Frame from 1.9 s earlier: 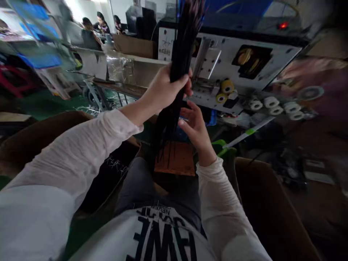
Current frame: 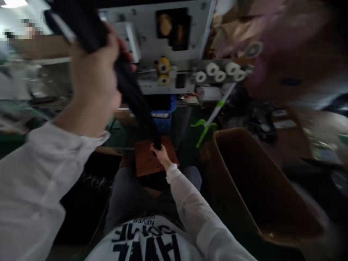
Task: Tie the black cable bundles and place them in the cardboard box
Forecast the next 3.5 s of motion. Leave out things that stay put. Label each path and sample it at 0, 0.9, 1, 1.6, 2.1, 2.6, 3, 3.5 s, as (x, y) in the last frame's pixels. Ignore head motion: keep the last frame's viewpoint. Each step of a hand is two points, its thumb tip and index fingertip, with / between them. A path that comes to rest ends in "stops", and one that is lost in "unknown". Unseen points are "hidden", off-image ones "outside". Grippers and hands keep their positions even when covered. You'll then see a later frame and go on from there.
thick black cable bundle: (122, 76) (88, 125) (79, 128) (67, 171) (126, 185) (127, 147) (109, 131) (120, 107)
left hand: (109, 41)/(103, 34) (64, 111)/(58, 111) (59, 117)/(53, 118) (10, 169)/(10, 174) (116, 179)/(119, 169) (137, 151)/(139, 152) (104, 104)/(107, 110) (86, 42)/(87, 49)
right hand: (150, 147)/(151, 146) (152, 148)/(154, 148) (153, 149)/(154, 147) (155, 153)/(153, 150) (151, 162)/(153, 165) (132, 141)/(123, 129) (100, 164)/(107, 153) (127, 154)/(129, 154)

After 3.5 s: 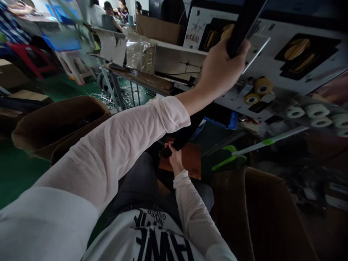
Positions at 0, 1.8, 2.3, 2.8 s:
thick black cable bundle: (204, 105) (155, 111) (145, 123) (162, 178)
left hand: (248, 43)/(247, 50) (174, 89)/(176, 96) (137, 101)/(140, 107) (113, 157)/(111, 158)
right hand: (169, 145)/(169, 145) (191, 153)/(192, 149) (194, 149)/(194, 153) (189, 168)/(189, 171)

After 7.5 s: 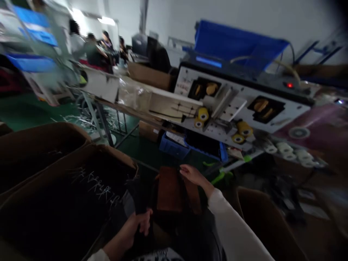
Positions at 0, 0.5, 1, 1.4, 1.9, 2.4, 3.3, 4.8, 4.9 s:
thick black cable bundle: (140, 214) (130, 206) (119, 197) (135, 215) (168, 207) (170, 200) (167, 205) (170, 205) (170, 205)
white tie string: hidden hidden hidden (154, 202) (177, 208) (158, 207) (170, 202) (176, 197) (175, 197)
right hand: (180, 169)/(179, 165) (169, 67)/(166, 64) (201, 9)/(199, 23) (158, 207)/(158, 206) (185, 208)/(186, 215) (178, 210)/(169, 207) (172, 203)/(173, 206) (171, 201)/(172, 202) (171, 201)/(172, 202)

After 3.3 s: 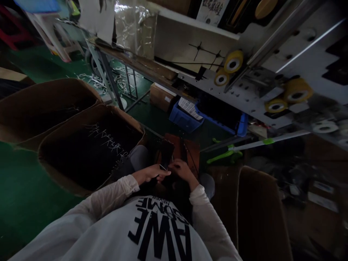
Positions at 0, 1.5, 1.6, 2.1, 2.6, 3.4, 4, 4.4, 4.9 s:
white tie string: (167, 165) (174, 163) (174, 163) (176, 166) (173, 166) (169, 164) (171, 163) (169, 165) (166, 165)
left hand: (172, 173)/(163, 174) (167, 166)/(167, 167) (167, 166)/(167, 167) (168, 164)/(167, 165) (155, 158)/(157, 159) (165, 164)/(169, 163) (166, 162)/(169, 162) (162, 157)/(163, 160) (164, 180)/(165, 176)
right hand: (170, 167)/(170, 169) (169, 165)/(170, 166) (169, 165)/(170, 166) (170, 165)/(172, 168) (176, 166)/(177, 169) (169, 165)/(170, 166) (171, 163)/(169, 164) (171, 166)/(173, 170) (167, 155)/(164, 157)

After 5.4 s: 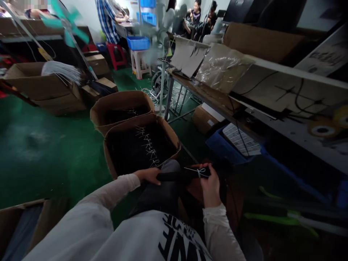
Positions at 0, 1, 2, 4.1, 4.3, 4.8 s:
thick black cable bundle: (182, 175) (152, 170) hidden hidden hidden hidden
left hand: (158, 185)/(160, 180) (154, 176)/(158, 175) (251, 107)/(259, 103) (184, 171)/(182, 173) (179, 157)/(182, 168) (195, 160)/(191, 167)
right hand: (209, 164)/(210, 166) (223, 134)/(230, 128) outside (250, 170)/(235, 171) (223, 210)/(218, 227) outside

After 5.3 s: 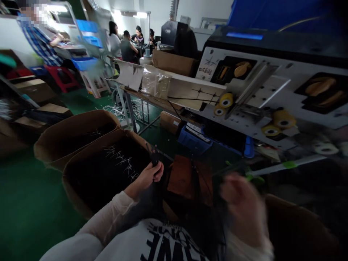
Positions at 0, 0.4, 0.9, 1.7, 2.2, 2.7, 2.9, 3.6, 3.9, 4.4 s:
thin bunch of loose black cables: (156, 170) (169, 176) (171, 174) (177, 176) (178, 177) (186, 169) (185, 167) (161, 172) (149, 173) (147, 159)
left hand: (161, 163)/(160, 172) (175, 173)/(175, 183) (178, 174)/(175, 181) (175, 169)/(174, 175) (169, 177)/(169, 184) unknown

